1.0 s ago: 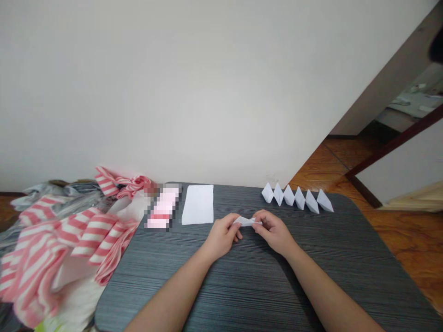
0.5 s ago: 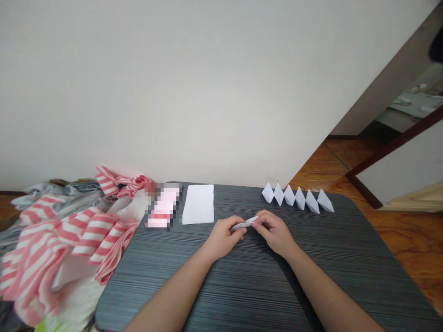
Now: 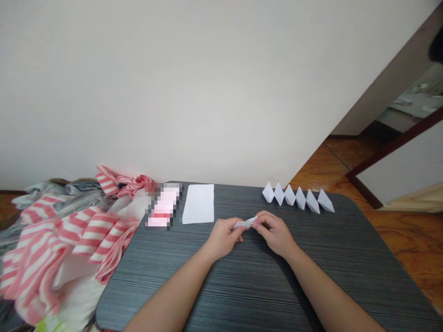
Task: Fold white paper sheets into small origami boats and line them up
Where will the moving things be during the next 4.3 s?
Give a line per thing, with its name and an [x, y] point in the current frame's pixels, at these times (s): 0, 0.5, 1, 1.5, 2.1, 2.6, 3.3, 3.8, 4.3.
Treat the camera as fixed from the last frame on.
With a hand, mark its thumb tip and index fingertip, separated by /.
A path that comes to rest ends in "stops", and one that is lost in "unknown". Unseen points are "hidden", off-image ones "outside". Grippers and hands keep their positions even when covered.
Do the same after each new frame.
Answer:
left hand: [246, 227]/[249, 229] [245, 225]/[249, 227] [243, 222]/[246, 225] [243, 223]/[246, 223] [245, 224]/[250, 226] [245, 225]/[251, 226] [245, 224]/[249, 226] [246, 224]/[250, 226] [245, 226]/[247, 216]
right hand: [255, 224]/[254, 228] [255, 225]/[253, 221] [258, 226]/[250, 219] [257, 225]/[250, 221] [255, 224]/[253, 228] stops

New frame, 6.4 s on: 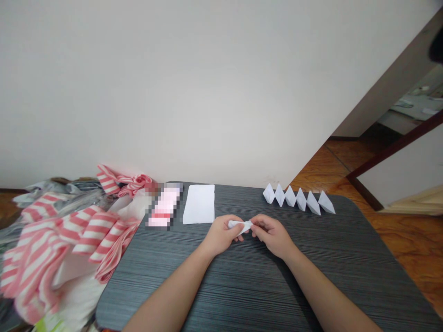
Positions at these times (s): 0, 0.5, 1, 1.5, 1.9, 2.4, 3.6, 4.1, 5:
left hand: [245, 224]/[246, 228] [244, 225]/[246, 228] [245, 225]/[247, 230] [245, 227]/[247, 231] [244, 228]/[247, 232] [246, 228]/[248, 231] [244, 227]/[246, 231] [242, 222]/[243, 219] [242, 222]/[242, 223]
right hand: [253, 227]/[249, 226] [255, 227]/[249, 230] [255, 229]/[247, 234] [252, 227]/[250, 234] [251, 229]/[252, 237] [251, 229]/[252, 237] [252, 228]/[253, 237] [254, 226]/[257, 235] [258, 222]/[259, 230]

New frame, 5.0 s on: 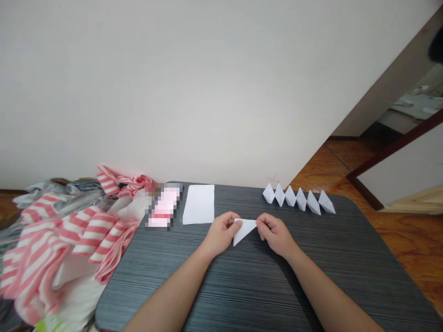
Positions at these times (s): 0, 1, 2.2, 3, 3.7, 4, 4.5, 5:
left hand: [242, 222]/[242, 223] [253, 241]/[254, 226] [241, 225]/[239, 214] [245, 227]/[244, 219] [243, 226]/[243, 221] [243, 225]/[243, 221] [245, 230]/[245, 229] [247, 233]/[246, 233]
right hand: [258, 223]/[259, 230] [251, 228]/[250, 229] [255, 226]/[245, 223] [252, 229]/[247, 215] [252, 226]/[254, 234] [252, 224]/[256, 233] [251, 226]/[254, 233] [252, 227]/[249, 229]

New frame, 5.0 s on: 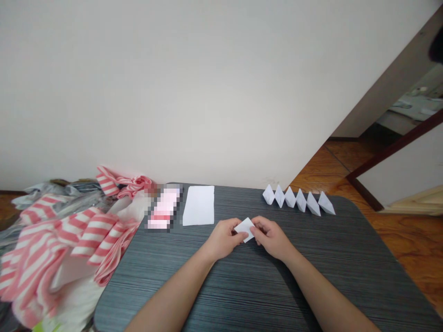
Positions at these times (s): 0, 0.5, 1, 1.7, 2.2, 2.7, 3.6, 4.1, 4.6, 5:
folded white origami paper: [245, 230] [247, 233] [248, 235] [245, 228] [245, 232] [246, 234] [248, 238] [244, 232] [245, 229] [244, 226]
left hand: [247, 235]/[247, 234] [248, 237]/[245, 242] [248, 240]/[245, 243] [248, 232]/[248, 233] [246, 227]/[246, 235] [247, 229]/[245, 238] [249, 232]/[246, 241] [244, 227]/[243, 233] stops
right hand: [252, 229]/[249, 230] [251, 228]/[250, 233] [252, 226]/[253, 234] [251, 228]/[255, 239] [251, 229]/[253, 239] [251, 229]/[254, 237] [251, 227]/[253, 233] [251, 229]/[255, 239] [253, 226]/[258, 236] [253, 226]/[258, 237]

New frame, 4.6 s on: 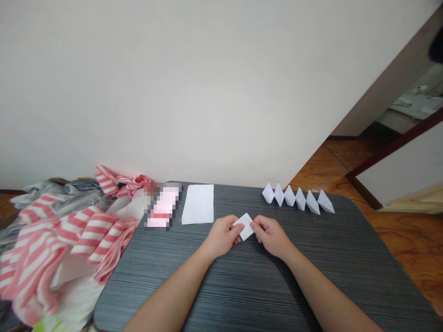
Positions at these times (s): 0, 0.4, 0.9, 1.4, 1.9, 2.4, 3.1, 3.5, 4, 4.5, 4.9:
right hand: [253, 224]/[257, 234] [252, 225]/[257, 236] [253, 225]/[257, 235] [253, 225]/[258, 234] [252, 229]/[245, 223] [251, 232]/[245, 231] [253, 225]/[253, 232] [254, 223]/[255, 229] [253, 225]/[250, 221] [250, 227]/[254, 236] [251, 226]/[255, 236]

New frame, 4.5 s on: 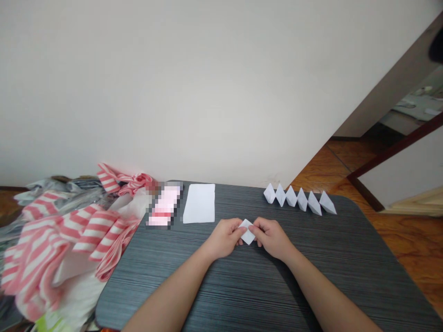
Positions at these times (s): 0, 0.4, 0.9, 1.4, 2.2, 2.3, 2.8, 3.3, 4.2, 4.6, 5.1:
folded white origami paper: [247, 231] [248, 231] [247, 231] [247, 230] [247, 228] [247, 228] [246, 226] stops
left hand: [247, 228]/[246, 237] [246, 226]/[246, 238] [248, 229]/[248, 237] [246, 227]/[246, 239] [243, 222]/[245, 232] [243, 221]/[245, 232] [241, 220]/[245, 228] [241, 219]/[244, 227] [241, 220]/[244, 217] [240, 220]/[245, 216] [245, 225]/[248, 230]
right hand: [251, 227]/[256, 237] [252, 226]/[256, 236] [251, 227]/[255, 238] [252, 227]/[258, 239] [255, 224]/[261, 238] [255, 224]/[260, 237] [256, 222]/[260, 236] [256, 222]/[258, 232] [255, 224]/[254, 228] [257, 226]/[250, 219] [256, 224]/[255, 229]

